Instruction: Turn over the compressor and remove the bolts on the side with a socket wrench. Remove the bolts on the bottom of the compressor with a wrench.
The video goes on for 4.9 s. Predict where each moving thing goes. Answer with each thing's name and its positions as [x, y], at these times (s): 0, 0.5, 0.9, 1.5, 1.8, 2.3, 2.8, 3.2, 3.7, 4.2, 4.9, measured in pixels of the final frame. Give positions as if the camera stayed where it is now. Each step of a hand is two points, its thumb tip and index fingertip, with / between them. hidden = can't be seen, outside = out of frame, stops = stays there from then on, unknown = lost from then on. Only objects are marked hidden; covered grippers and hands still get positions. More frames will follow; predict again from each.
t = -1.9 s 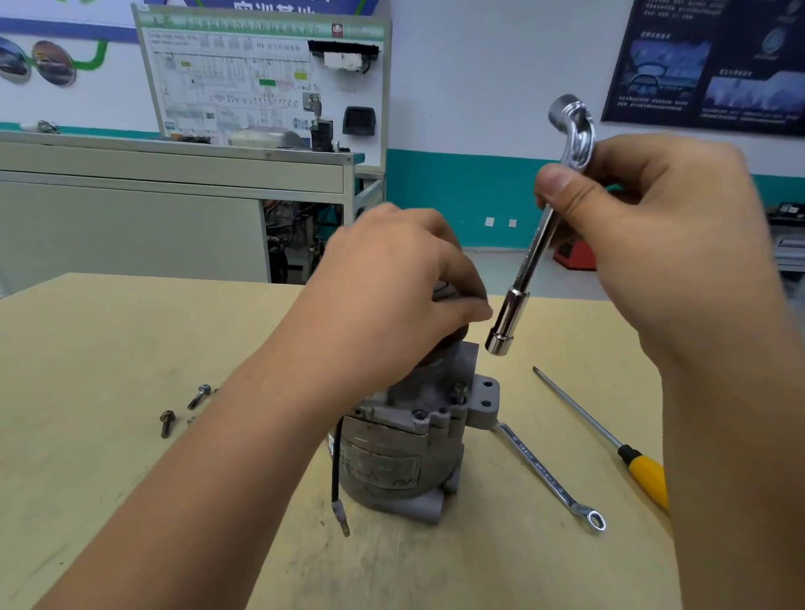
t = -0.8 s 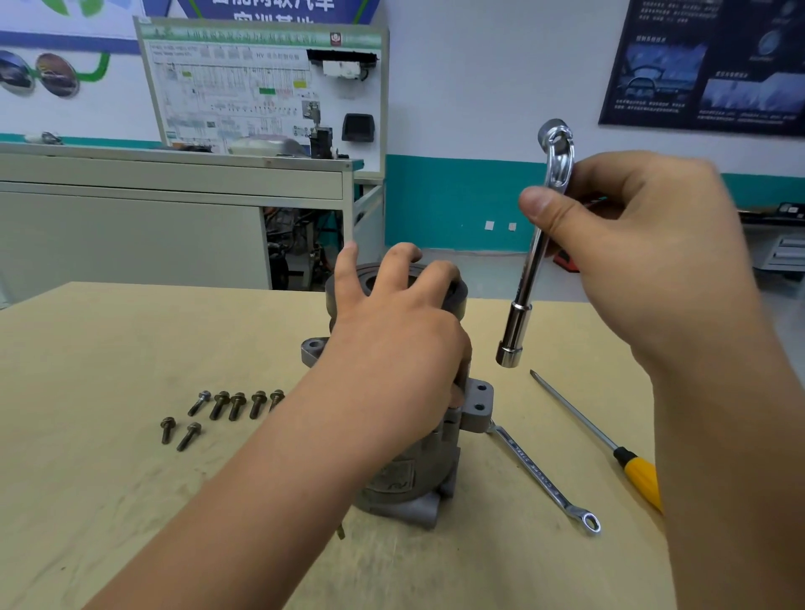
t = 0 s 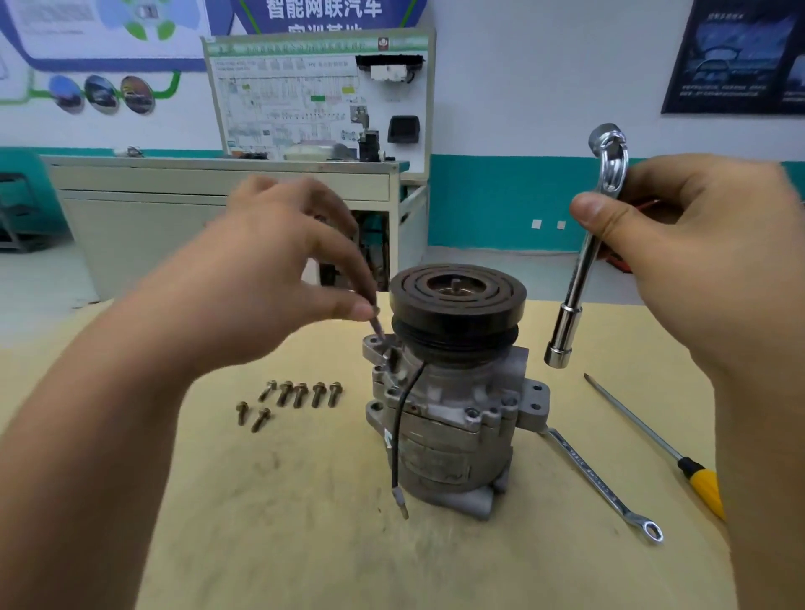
chrome L-shaped socket wrench: [589, 248] [589, 252] [568, 265] [575, 271] [594, 289] [571, 376] [569, 425] [566, 516] [605, 546] [610, 519] [593, 465]
grey metal compressor with black pulley: [450, 390] [450, 390] [450, 390] [450, 390] [498, 395] [491, 399] [460, 394] [468, 411] [474, 402] [466, 407] [460, 409]
dark flange bolt: [376, 326] [265, 434] [270, 434] [279, 435] stops
left hand: [391, 323]/[383, 316] [269, 424]/[272, 421] [277, 417]/[281, 413] [565, 343]/[456, 210] [526, 351]/[423, 237] [525, 355]/[405, 252] [518, 422]/[374, 323] [468, 438]/[382, 328] [491, 448]/[431, 340] [486, 467]/[420, 361] [480, 464]/[422, 364]
right hand: [567, 173]/[581, 209] [565, 181]/[586, 210] [540, 204]/[562, 233] [560, 192]/[550, 226] [578, 217]/[565, 243] [526, 291]/[526, 330] [551, 341]/[544, 367] [567, 404]/[539, 422] [592, 440]/[560, 460] [543, 407]/[541, 463] [522, 387]/[522, 441]

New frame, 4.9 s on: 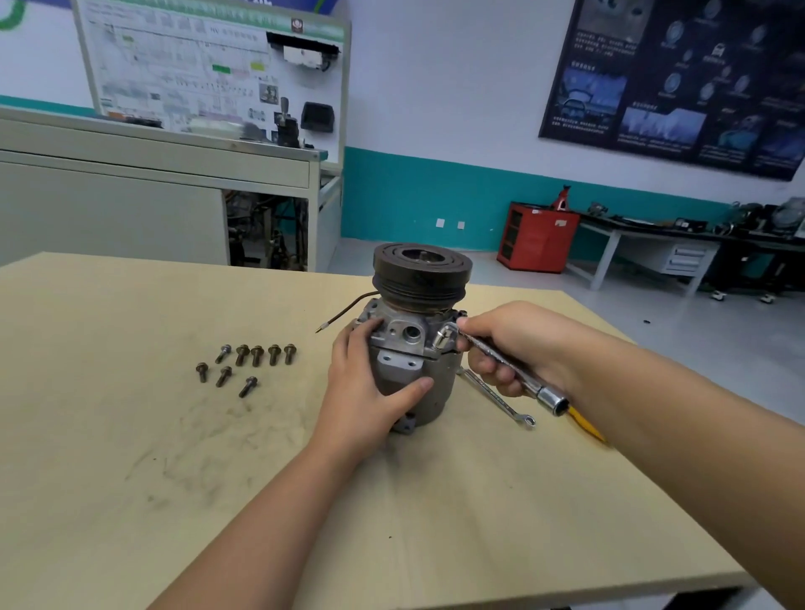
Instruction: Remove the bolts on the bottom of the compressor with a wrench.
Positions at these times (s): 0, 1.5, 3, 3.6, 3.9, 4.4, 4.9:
chrome L-shaped socket wrench: [501, 358] [473, 341] [503, 322] [460, 268] stops
left hand: [426, 381]/[381, 315] [435, 366]/[386, 326] [430, 373]/[387, 324] stops
right hand: [458, 319]/[460, 348] [459, 376]/[461, 379] [458, 307]/[472, 332] [447, 244]/[448, 239] [441, 240]/[446, 227] [444, 179]/[435, 200] [421, 195]/[430, 193]

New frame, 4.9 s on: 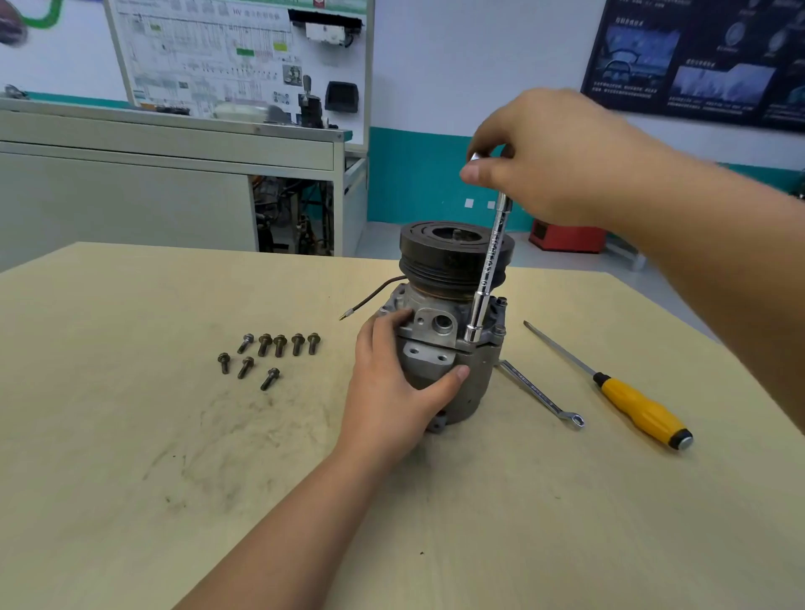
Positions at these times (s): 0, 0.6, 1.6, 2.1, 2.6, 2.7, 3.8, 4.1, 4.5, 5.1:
left hand: [462, 372]/[416, 312] [471, 378]/[389, 303] [421, 413]/[368, 399] stops
right hand: [455, 160]/[465, 158] [461, 160]/[475, 170] [481, 174]/[468, 174] [463, 141]/[484, 189] [501, 163]/[498, 178] [504, 164]/[497, 170] [492, 176]/[476, 155] [490, 173]/[469, 146] [477, 139]/[485, 168] [520, 154]/[502, 181]

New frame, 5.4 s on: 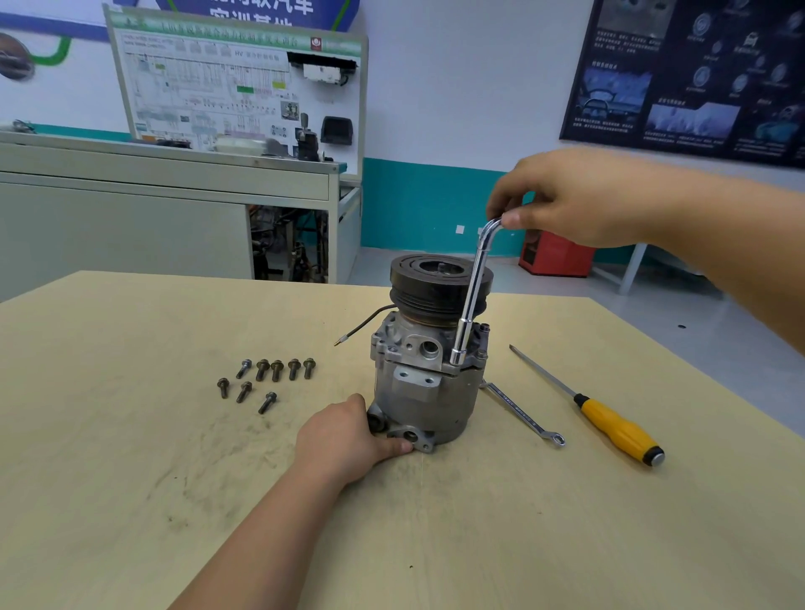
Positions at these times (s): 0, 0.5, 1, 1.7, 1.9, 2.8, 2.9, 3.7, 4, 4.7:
right hand: [494, 216]/[485, 223] [471, 207]/[468, 207] [471, 207]/[438, 199] [464, 219]/[450, 205] [445, 225]/[457, 227] [484, 212]/[472, 213] [483, 211]/[467, 211] [463, 215]/[438, 178] [464, 215]/[448, 203] [461, 226]/[452, 216]

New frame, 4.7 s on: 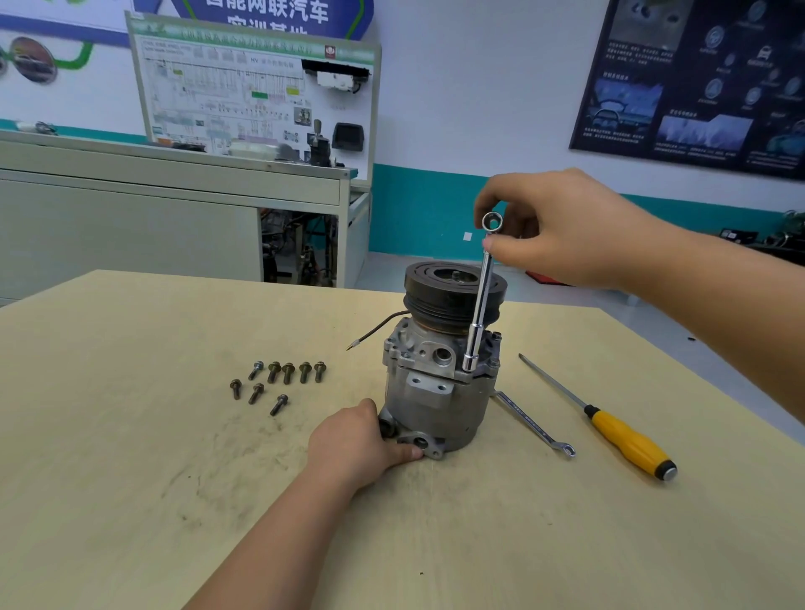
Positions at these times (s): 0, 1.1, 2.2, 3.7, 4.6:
left hand: [420, 441]/[372, 426] [421, 443]/[373, 425] [420, 442]/[373, 424] [420, 441]/[372, 425] [458, 438]/[390, 399]
right hand: [479, 235]/[471, 226] [524, 215]/[493, 233] [514, 217]/[502, 225] [491, 227]/[472, 223] [492, 229]/[475, 200]

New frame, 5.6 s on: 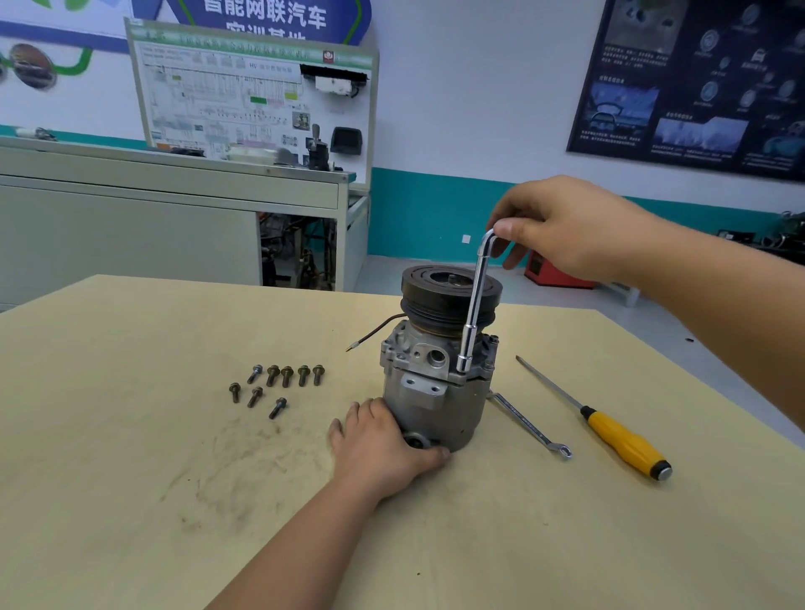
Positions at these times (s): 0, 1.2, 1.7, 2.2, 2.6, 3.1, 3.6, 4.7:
left hand: [446, 441]/[388, 404] [443, 444]/[387, 405] [451, 426]/[385, 362] [410, 357]/[389, 369] [505, 283]/[476, 272] [489, 301]/[482, 284] [490, 295]/[492, 288] [483, 296]/[490, 295]
right hand: [487, 220]/[483, 231] [475, 248]/[447, 236] [458, 271]/[466, 266] [470, 282]/[463, 279] [477, 276]/[452, 270] [476, 276]/[469, 263] [487, 270]/[478, 254] [480, 271]/[471, 271]

